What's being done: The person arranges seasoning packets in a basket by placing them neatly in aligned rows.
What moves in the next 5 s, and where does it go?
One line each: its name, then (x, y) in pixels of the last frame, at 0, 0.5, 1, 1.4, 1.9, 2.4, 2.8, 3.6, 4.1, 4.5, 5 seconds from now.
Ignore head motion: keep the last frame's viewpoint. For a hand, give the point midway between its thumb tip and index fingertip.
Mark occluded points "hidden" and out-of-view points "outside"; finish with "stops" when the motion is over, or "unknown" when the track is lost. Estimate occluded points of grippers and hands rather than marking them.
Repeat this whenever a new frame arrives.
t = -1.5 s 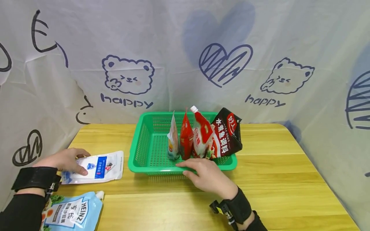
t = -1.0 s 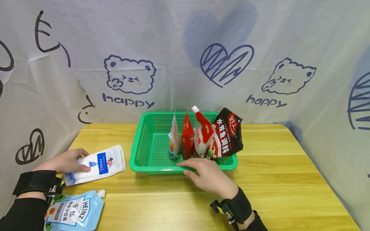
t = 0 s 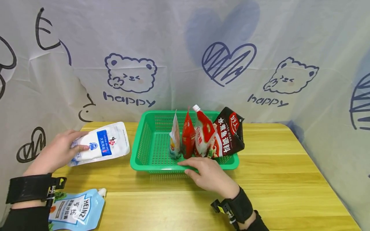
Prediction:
white and blue salt packet: (99, 144) (109, 124) (139, 123) (158, 135) (177, 147) (184, 151) (186, 151) (185, 159) (184, 156) (184, 149) (187, 147)
left hand: (93, 139) (98, 120) (128, 120) (146, 129) (164, 138) (173, 141) (173, 142) (178, 150) (177, 149) (173, 143) (175, 143)
right hand: (180, 165) (180, 165) (181, 163) (183, 151) (194, 144) (194, 148) (196, 148) (194, 153) (199, 146) (199, 143) (190, 147)

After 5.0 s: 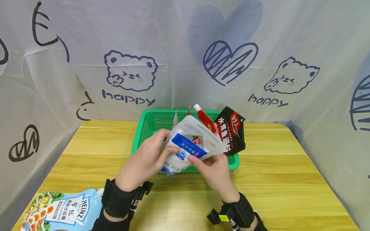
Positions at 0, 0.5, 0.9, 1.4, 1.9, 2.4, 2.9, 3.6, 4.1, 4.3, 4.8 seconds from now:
white and blue salt packet: (188, 147) (191, 148) (189, 154) (180, 169) (176, 178) (171, 173) (153, 157) (150, 137) (154, 136) (157, 137) (161, 137)
left hand: (177, 143) (180, 144) (177, 140) (172, 150) (174, 158) (170, 152) (152, 132) (149, 116) (154, 118) (157, 119) (162, 122)
right hand: (191, 147) (195, 147) (193, 151) (185, 162) (179, 171) (181, 167) (186, 159) (186, 163) stops

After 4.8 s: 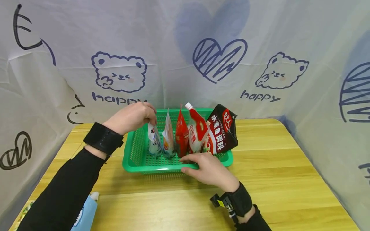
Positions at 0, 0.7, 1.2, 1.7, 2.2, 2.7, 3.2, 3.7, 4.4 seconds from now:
light blue Heinz salad dressing pouch: (86, 214) (86, 214) (86, 214) (86, 214) (86, 214) (57, 218) (63, 211) (70, 183) (100, 153)
left hand: (154, 123) (155, 123) (133, 123) (96, 157) (70, 193) (70, 201) (73, 194) (75, 171) (103, 142)

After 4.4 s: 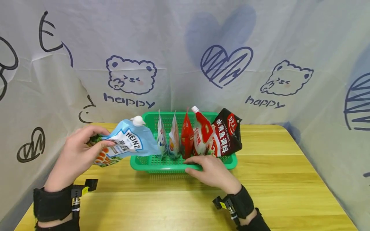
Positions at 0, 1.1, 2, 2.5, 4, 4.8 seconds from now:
light blue Heinz salad dressing pouch: (121, 143) (177, 151) (183, 148) (186, 149) (185, 151) (177, 161)
left hand: (114, 139) (166, 147) (172, 143) (176, 143) (173, 142) (164, 140)
right hand: (184, 163) (185, 156) (191, 149) (196, 149) (187, 152) (182, 162)

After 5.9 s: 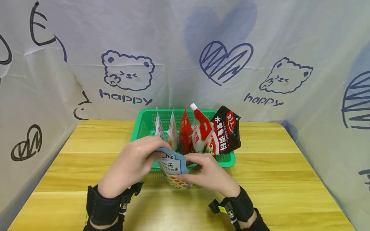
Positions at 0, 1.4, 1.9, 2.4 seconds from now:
light blue Heinz salad dressing pouch: (173, 167) (138, 137) (143, 130) (147, 135)
left hand: (167, 151) (131, 121) (138, 116) (143, 119)
right hand: (177, 167) (181, 161) stops

